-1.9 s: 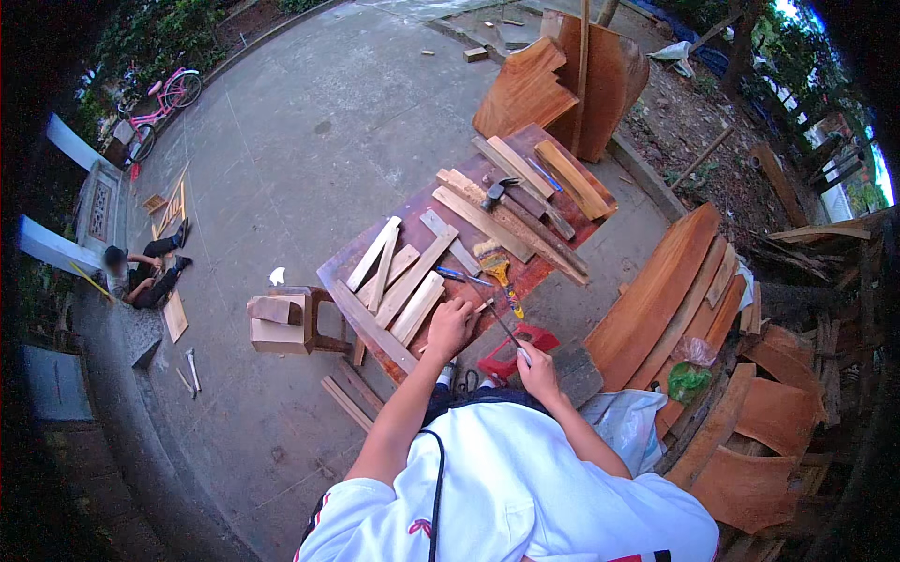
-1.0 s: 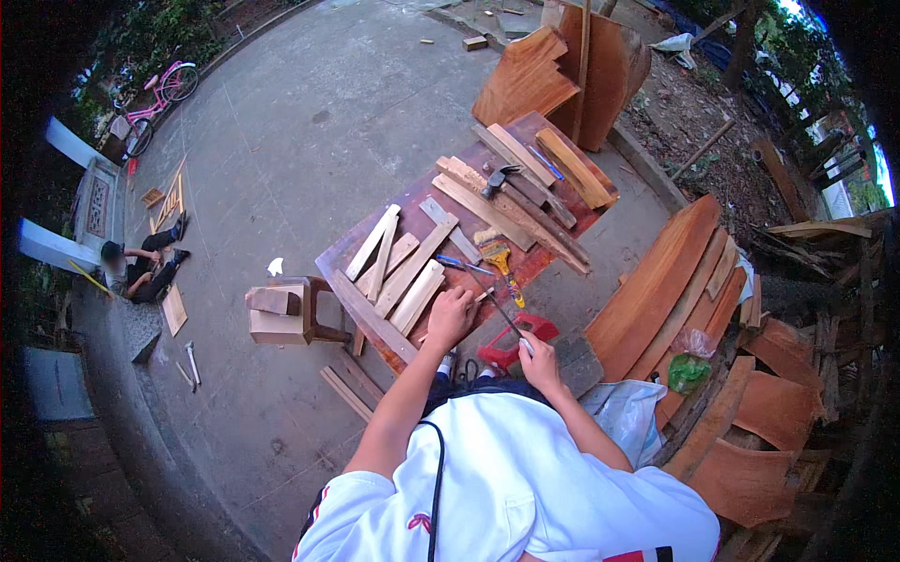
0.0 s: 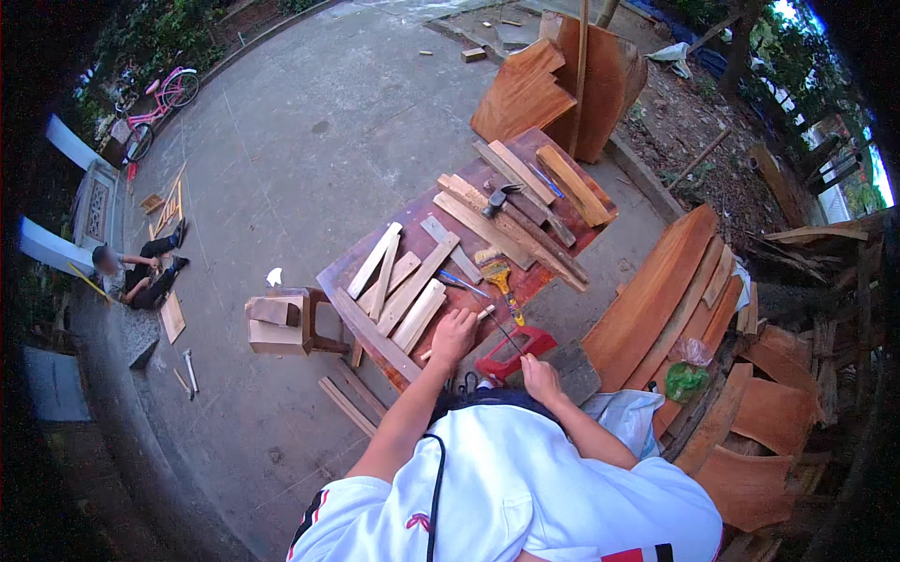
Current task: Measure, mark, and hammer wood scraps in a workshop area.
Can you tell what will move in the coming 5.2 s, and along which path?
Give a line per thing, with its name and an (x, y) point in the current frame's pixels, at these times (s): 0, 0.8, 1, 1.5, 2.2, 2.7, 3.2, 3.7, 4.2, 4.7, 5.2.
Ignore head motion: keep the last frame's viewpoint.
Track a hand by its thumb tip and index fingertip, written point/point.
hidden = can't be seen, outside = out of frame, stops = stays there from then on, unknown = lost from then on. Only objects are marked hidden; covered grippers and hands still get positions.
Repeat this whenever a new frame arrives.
thin pale wooden stick: (481, 315) (480, 317) (482, 321) (483, 325) (491, 326) (496, 334) (497, 332) (492, 324) (493, 319) (495, 326) (497, 327)
left hand: (478, 325)/(473, 324) (476, 326)/(471, 324) (481, 330)/(473, 329) (481, 343)/(478, 324) (480, 347)/(486, 323) (483, 352)/(493, 329) (482, 349)/(492, 326) (477, 345)/(485, 319) (475, 346)/(487, 319) (478, 346)/(491, 322) (480, 345)/(495, 322)

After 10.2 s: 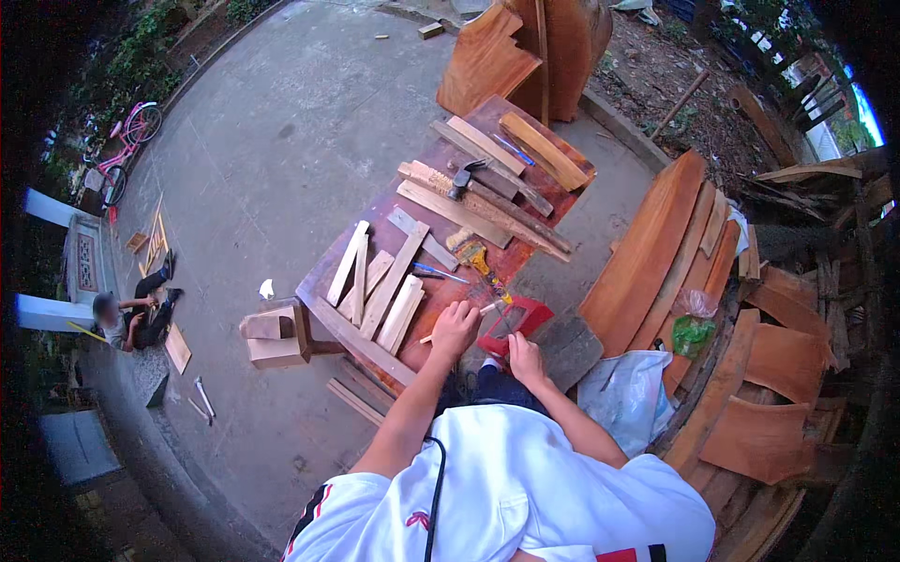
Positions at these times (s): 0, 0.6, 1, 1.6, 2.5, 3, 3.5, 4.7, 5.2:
right hand: (510, 337)/(513, 343) (510, 342)/(514, 347) (508, 338)/(512, 342) (507, 338)/(511, 341) (510, 342)/(512, 348) (516, 347)/(519, 353) (522, 358)/(524, 364) (510, 341)/(512, 343) (514, 344)/(516, 347)

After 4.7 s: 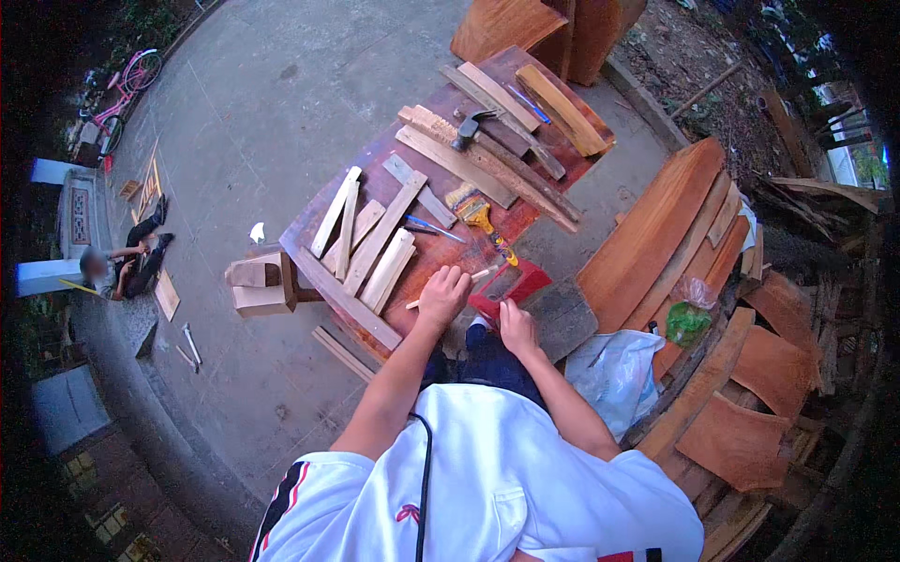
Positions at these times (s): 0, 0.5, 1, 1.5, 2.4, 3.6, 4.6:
right hand: (503, 308)/(505, 310) (507, 312)/(509, 314) (505, 309)/(508, 315) (510, 311)/(513, 317) (507, 316)/(509, 321) (513, 333)/(513, 336) (497, 334)/(495, 343)

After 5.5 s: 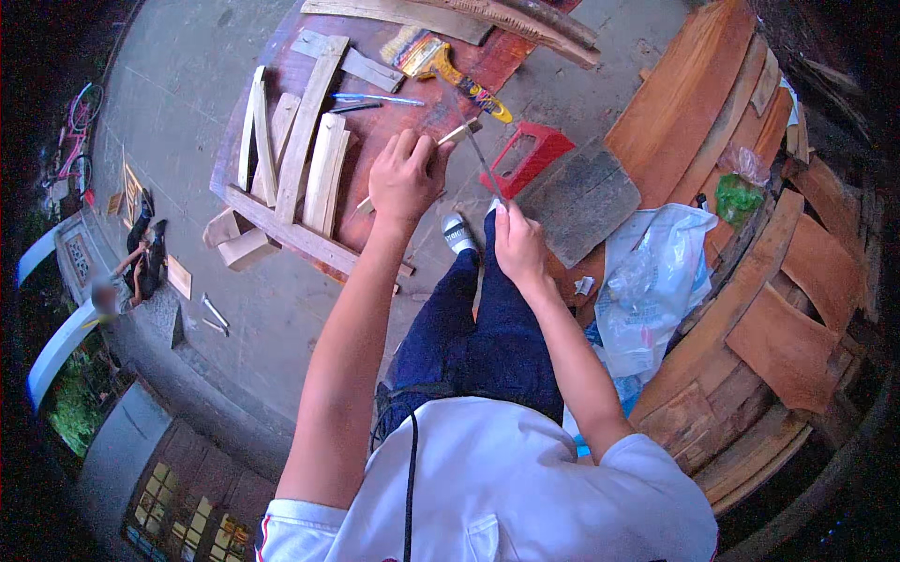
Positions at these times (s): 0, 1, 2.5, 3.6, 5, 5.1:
metal hand file: (487, 167) (487, 166) (487, 150) (480, 142) (493, 139) (495, 146)
left hand: (451, 146)/(428, 155) (452, 150)/(429, 159) (457, 158)/(438, 160) (457, 157)/(441, 156) stops
right hand: (500, 207)/(501, 216) (499, 214)/(500, 216) (497, 195)/(498, 199) (495, 179)/(494, 179) (505, 170)/(510, 183) (505, 172)/(509, 182)

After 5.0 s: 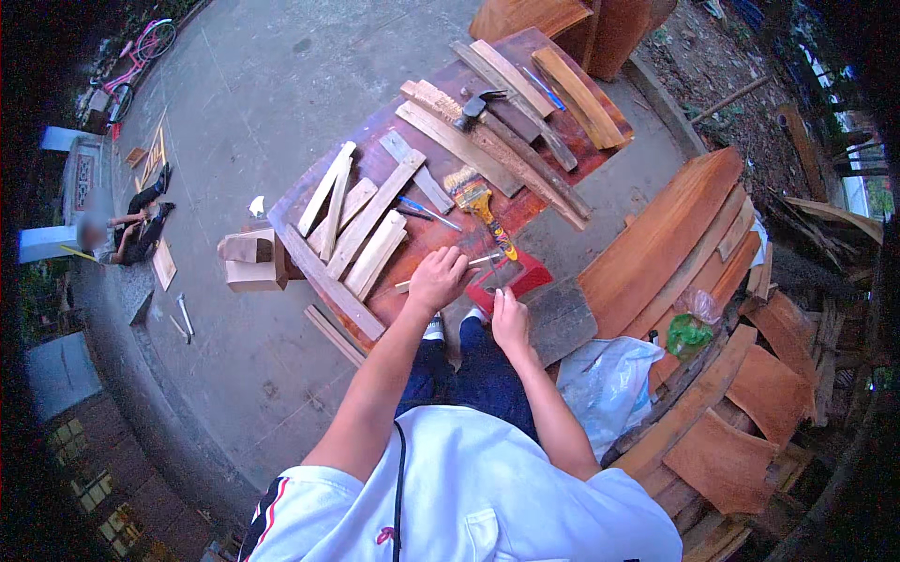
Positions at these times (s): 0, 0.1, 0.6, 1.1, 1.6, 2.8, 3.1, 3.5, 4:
metal hand file: (496, 266) (497, 271) (493, 257) (490, 271) (494, 291) (493, 291) (491, 290) (488, 278) (486, 277)
right hand: (499, 291)/(499, 301) (499, 293)/(499, 301) (498, 298)/(496, 306) (492, 297)/(491, 301) (496, 320)/(495, 323) (493, 321)/(491, 319) (494, 315)/(492, 319) (492, 307)/(492, 306) (490, 305)/(489, 303)

